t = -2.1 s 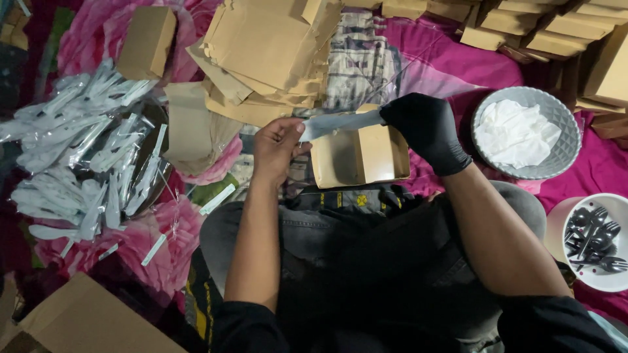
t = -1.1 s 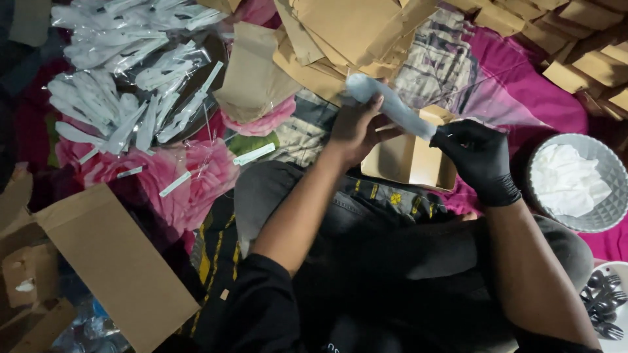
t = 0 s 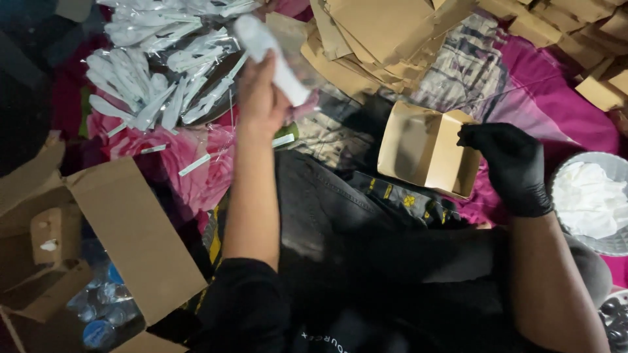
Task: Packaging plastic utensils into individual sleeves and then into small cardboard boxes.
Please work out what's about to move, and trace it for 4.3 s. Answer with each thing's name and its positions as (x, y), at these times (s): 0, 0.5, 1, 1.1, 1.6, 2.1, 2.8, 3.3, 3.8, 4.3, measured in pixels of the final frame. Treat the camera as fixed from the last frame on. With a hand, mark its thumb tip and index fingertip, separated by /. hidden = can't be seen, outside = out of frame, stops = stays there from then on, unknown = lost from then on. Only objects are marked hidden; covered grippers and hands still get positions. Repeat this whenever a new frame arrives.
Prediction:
clear sleeve with white napkin and utensil: (273, 61) (170, 138) (168, 176) (168, 174) (151, 181) (150, 181) (167, 129) (351, 38) (416, 27) (437, 44)
thin clear straw: hidden hidden (226, 105) (226, 105) (226, 105) (225, 95) (369, 99) (561, 103) (551, 98) (548, 111)
left hand: (271, 56)/(271, 44) (175, 132)/(176, 131) (171, 169)/(169, 170) (175, 169)/(177, 169) (153, 178)/(150, 177) (152, 179)/(149, 176) (178, 127)/(164, 120) (380, 51)/(354, 29) (457, 46)/(419, 13) (481, 78)/(447, 36)
right hand: (474, 134)/(467, 132) (453, 143)/(447, 139) (381, 154)/(377, 150) (353, 143)/(349, 133) (252, 128)/(246, 120) (224, 111)/(226, 106) (258, 75)/(247, 74) (539, 120)/(537, 106) (531, 136)/(546, 114) (537, 138)/(546, 128)

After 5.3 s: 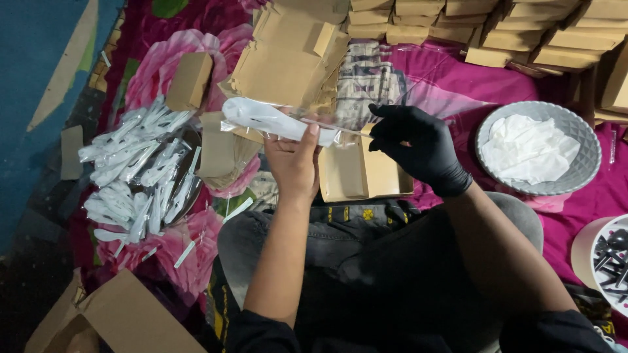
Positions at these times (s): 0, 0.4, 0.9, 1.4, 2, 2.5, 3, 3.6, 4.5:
clear sleeve with white napkin and utensil: (281, 123) (292, 126) (303, 129) (305, 131) (330, 139) (296, 141) (283, 161) (281, 172) (268, 172)
thin clear straw: (339, 128) (329, 126) (331, 124) (330, 126) (325, 137) (321, 144) hidden hidden hidden
left hand: (313, 127)/(287, 110) (329, 131)/(300, 111) (336, 133)/(308, 114) (343, 141)/(316, 118) (372, 157)/(342, 135) (322, 154)/(302, 131) (300, 165)/(287, 147) (300, 169)/(286, 157) (297, 166)/(289, 164)
right hand: (372, 142)/(375, 109) (366, 137)/(370, 111) (364, 138)/(373, 109) (356, 142)/(361, 126) (356, 151)/(361, 139) (451, 174)/(439, 125) (531, 262)/(522, 205) (328, 202)/(324, 181) (307, 185)/(299, 176)

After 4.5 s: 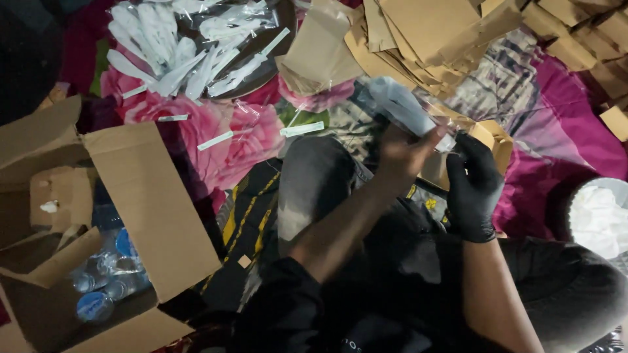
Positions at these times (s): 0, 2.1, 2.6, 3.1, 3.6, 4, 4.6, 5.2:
clear sleeve with white napkin and utensil: (412, 113) (410, 104) (403, 100) (294, 74) (297, 66) (305, 65) (299, 68) (363, 76)
paper-wrapped toothpick: hidden hidden hidden hidden hidden hidden (347, 132) (507, 134)
left hand: (454, 126)/(437, 118) (439, 117)/(426, 101) (431, 106)/(413, 91) (318, 71)/(298, 56) (322, 65)/(299, 48) (334, 64)/(305, 46) (331, 65)/(302, 48) (390, 77)/(369, 57)

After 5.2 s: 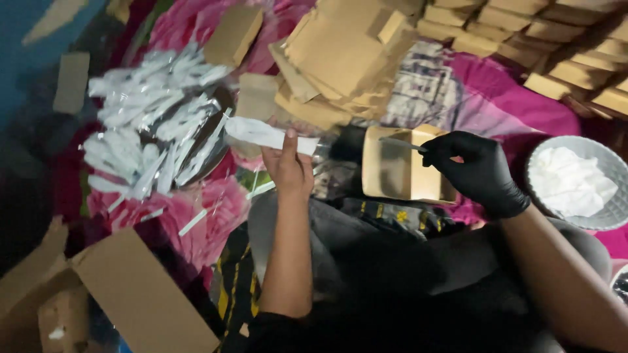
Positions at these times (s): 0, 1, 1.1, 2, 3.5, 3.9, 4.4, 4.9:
clear sleeve with white napkin and utensil: (273, 136) (369, 117) (372, 120) (382, 129) (394, 137) (395, 140) (383, 138) (406, 146)
paper-wrapped toothpick: (402, 144) (446, 138) (445, 138) (434, 137) (406, 135) (397, 135) (374, 135) (406, 136)
left hand: (293, 130)/(274, 119) (410, 120)/(381, 98) (413, 123)/(384, 99) (421, 135)/(391, 115) (434, 148)/(408, 123) (436, 151)/(410, 128) (413, 139)/(391, 123) (366, 145)/(361, 136)
right hand: (422, 156)/(422, 150) (464, 155)/(469, 146) (461, 154)/(466, 146) (453, 158)/(462, 134) (437, 156)/(448, 142) (440, 154)/(448, 144) (454, 144)/(445, 129) (467, 127)/(463, 120)

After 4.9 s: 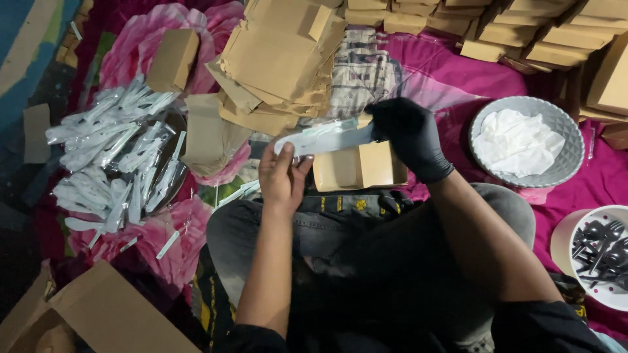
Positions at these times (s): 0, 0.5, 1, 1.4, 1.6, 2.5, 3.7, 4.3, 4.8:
clear sleeve with white napkin and utensil: (325, 138) (346, 141) (342, 169) (329, 154) (327, 161) (331, 182) (338, 187) (340, 193) (335, 190)
left hand: (288, 144)/(283, 136) (311, 160)/(303, 153) (334, 148)/(333, 142) (317, 143)/(317, 141) (313, 143)/(316, 144) (318, 150)/(323, 149) (328, 152)/(326, 143) (325, 152)/(327, 149) (325, 152)/(327, 149)
right hand: (375, 110)/(372, 104) (350, 122)/(356, 120) (327, 163)/(343, 144) (336, 145)/(341, 129) (332, 149)/(336, 132) (338, 150)/(333, 142) (341, 154)/(340, 151) (342, 153)/(340, 145) (335, 157)/(334, 148)

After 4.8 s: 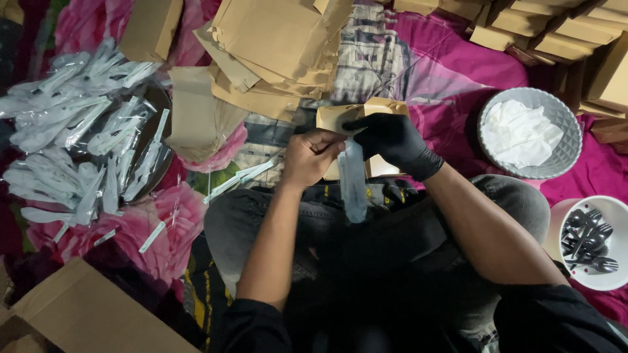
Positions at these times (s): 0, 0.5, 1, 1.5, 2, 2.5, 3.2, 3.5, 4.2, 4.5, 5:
clear sleeve with white napkin and utensil: (352, 180) (353, 178) (348, 178) (351, 167) (331, 134) (340, 145) (343, 147) (341, 149) (341, 150) (347, 148) (357, 149)
left hand: (344, 140)/(346, 137) (344, 141)/(345, 137) (338, 139)/(346, 138) (340, 134)/(345, 129) (305, 116)/(304, 111) (321, 126)/(321, 123) (325, 128)/(327, 126) (322, 130)/(327, 128) (320, 138)/(324, 135) (329, 128)/(330, 129) (347, 121)/(343, 128)
right hand: (353, 145)/(351, 135) (356, 140)/(353, 133) (354, 143)/(355, 135) (352, 136)/(355, 128) (361, 139)/(359, 130) (369, 127)/(365, 115) (382, 114)/(380, 106) (384, 113)/(382, 105) (381, 117)/(377, 110) stops

